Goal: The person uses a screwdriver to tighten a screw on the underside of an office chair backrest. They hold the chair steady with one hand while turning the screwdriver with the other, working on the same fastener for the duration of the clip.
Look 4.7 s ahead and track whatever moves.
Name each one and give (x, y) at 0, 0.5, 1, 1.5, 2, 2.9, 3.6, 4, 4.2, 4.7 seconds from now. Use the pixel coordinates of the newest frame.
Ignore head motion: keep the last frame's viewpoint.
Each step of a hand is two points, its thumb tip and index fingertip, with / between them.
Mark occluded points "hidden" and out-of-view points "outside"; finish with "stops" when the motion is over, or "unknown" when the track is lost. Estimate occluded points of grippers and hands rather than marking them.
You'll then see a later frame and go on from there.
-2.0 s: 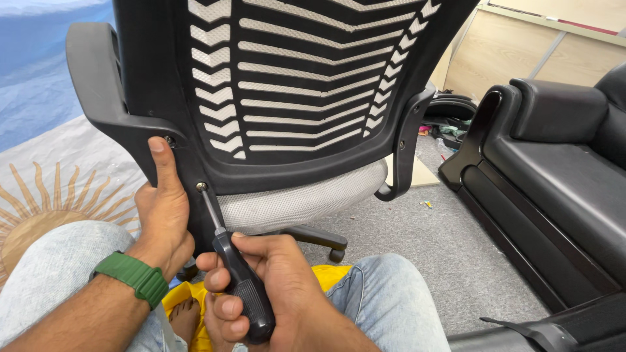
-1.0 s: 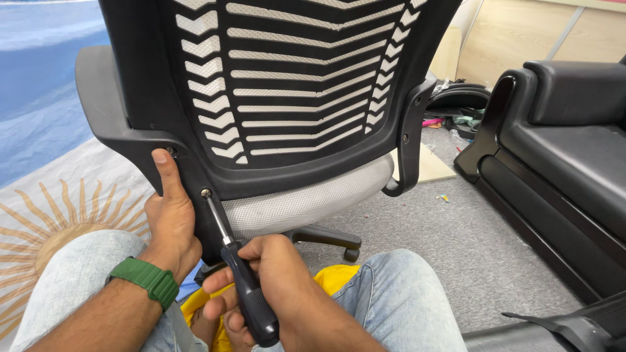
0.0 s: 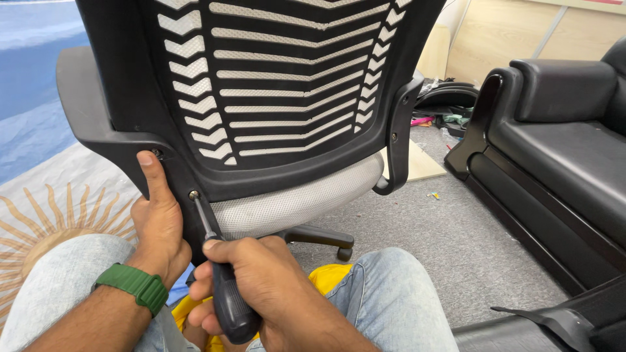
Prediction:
black-handled screwdriver: (223, 279) (232, 271) (218, 288) (206, 283) (208, 280) (209, 263) (196, 269) (197, 275) (206, 270) (210, 259)
left hand: (143, 155)/(184, 185) (172, 162)/(177, 171) (202, 187)/(177, 190) (194, 202)/(193, 234) (199, 205)/(202, 224) (183, 196)/(206, 212) (184, 193)/(204, 208) (190, 197)/(207, 215) (193, 196)/(201, 214) (181, 194)/(200, 207)
right hand: (214, 244)/(204, 277) (238, 239)/(200, 274) (206, 249)/(208, 278) (199, 240)/(189, 271) (212, 247)/(182, 280) (211, 231)/(178, 261) (213, 246)/(178, 280) (183, 245)/(182, 275) (179, 244)/(187, 268) (199, 221)/(176, 257)

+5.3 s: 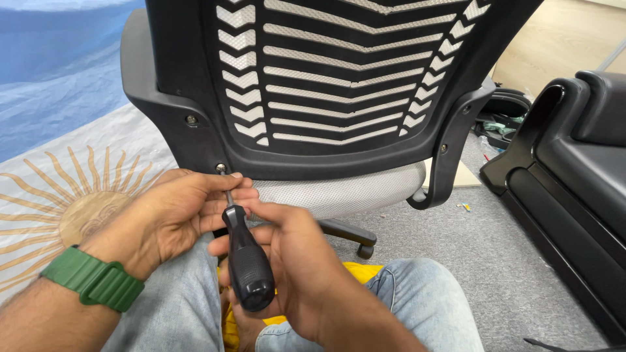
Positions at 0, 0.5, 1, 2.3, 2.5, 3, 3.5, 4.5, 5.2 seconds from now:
black-handled screwdriver: (244, 247) (251, 240) (237, 244) (235, 242) (241, 243) (247, 228) (258, 247) (250, 250) (259, 251)
left hand: (233, 175)/(243, 187) (230, 173)/(244, 191) (223, 173)/(239, 187) (208, 124)/(214, 147) (211, 124)/(220, 144) (222, 132)/(222, 151) (219, 131)/(226, 145) (206, 126)/(226, 157) (207, 128)/(223, 161)
right hand: (251, 205)/(217, 255) (238, 205)/(240, 235) (243, 217)/(213, 239) (242, 201)/(212, 230) (239, 201)/(196, 219) (234, 235)/(250, 254) (261, 221)/(241, 246) (253, 222)/(225, 246) (260, 215)/(229, 256)

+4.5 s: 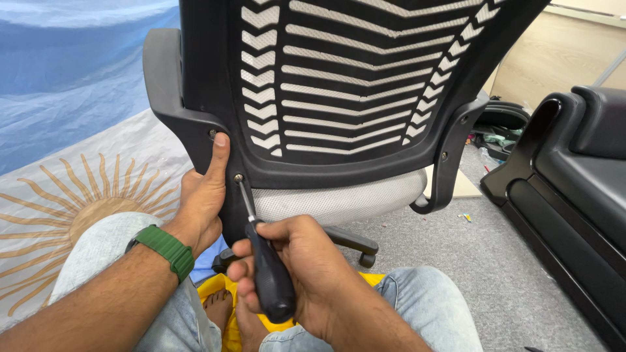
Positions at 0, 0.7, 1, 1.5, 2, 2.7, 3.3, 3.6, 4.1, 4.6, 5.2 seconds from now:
black-handled screwdriver: (264, 256) (273, 257) (272, 242) (268, 263) (268, 261) (277, 259) (275, 262) (271, 260) (274, 262) (259, 263) (263, 261)
right hand: (267, 229)/(240, 252) (274, 223)/(245, 261) (263, 207)/(241, 232) (269, 223)/(234, 270) (259, 226)/(241, 255) (272, 227)/(243, 238) (273, 228)/(245, 253) (263, 223)/(232, 242) (274, 231)/(235, 266) (253, 224)/(230, 247) (266, 232)/(243, 241)

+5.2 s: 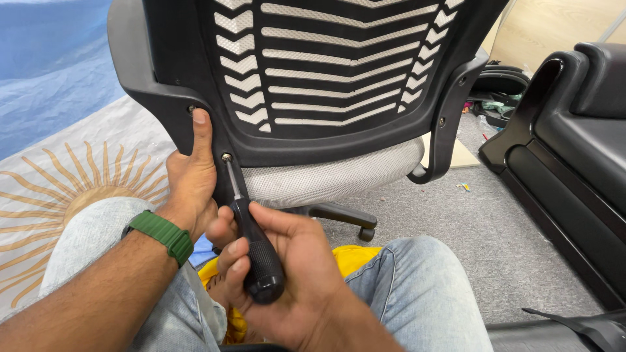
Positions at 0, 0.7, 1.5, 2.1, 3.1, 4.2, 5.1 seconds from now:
black-handled screwdriver: (254, 238) (254, 212) (250, 235) (263, 241) (266, 237) (253, 239) (255, 230)
right hand: (256, 208)/(232, 218) (242, 213)/(249, 262) (249, 205)/(217, 218) (261, 215)/(231, 237) (261, 204)/(235, 235) (242, 201)/(225, 234) (249, 190)/(224, 213)

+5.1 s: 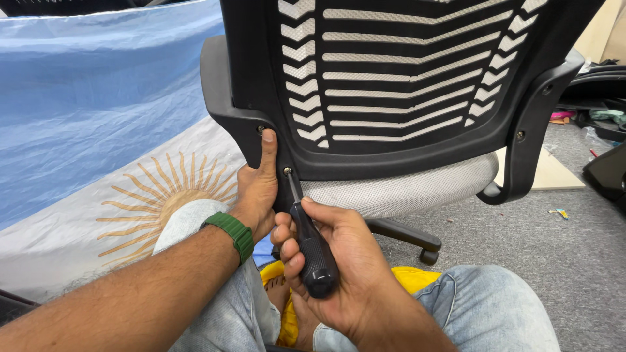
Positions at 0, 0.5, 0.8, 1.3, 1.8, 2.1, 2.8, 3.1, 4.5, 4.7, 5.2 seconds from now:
black-handled screwdriver: (309, 240) (311, 250) (309, 249) (310, 247) (316, 245) (321, 227) (316, 247) (324, 238) (305, 252) (306, 253) (310, 247)
right hand: (306, 203)/(283, 222) (319, 215)/(282, 243) (313, 219)/(283, 238) (309, 212)/(281, 229) (314, 211)/(287, 230) (307, 222)/(311, 242) (312, 212)/(300, 239) (321, 214)/(290, 215) (308, 217)/(295, 245) (317, 225)/(283, 251) (299, 201)/(290, 233)

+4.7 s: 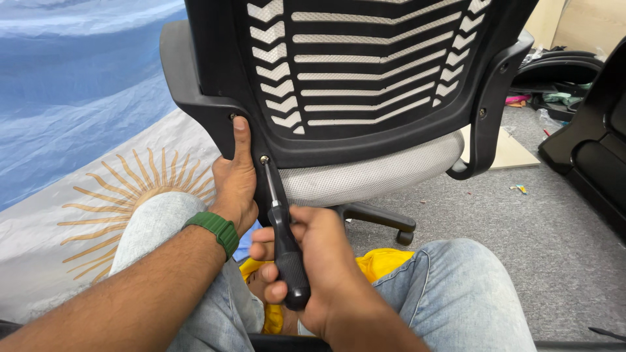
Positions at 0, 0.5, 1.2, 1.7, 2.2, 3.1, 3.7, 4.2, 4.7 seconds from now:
black-handled screwdriver: (285, 240) (288, 233) (301, 225) (293, 237) (300, 218) (308, 204) (321, 225) (313, 227) (305, 207)
right hand: (294, 211)/(261, 239) (274, 188)/(267, 221) (293, 197)/(271, 207) (300, 207)/(250, 227) (294, 209)/(296, 234) (299, 206)/(313, 237) (307, 198)/(294, 227) (313, 199)/(300, 238) (305, 207)/(305, 229)

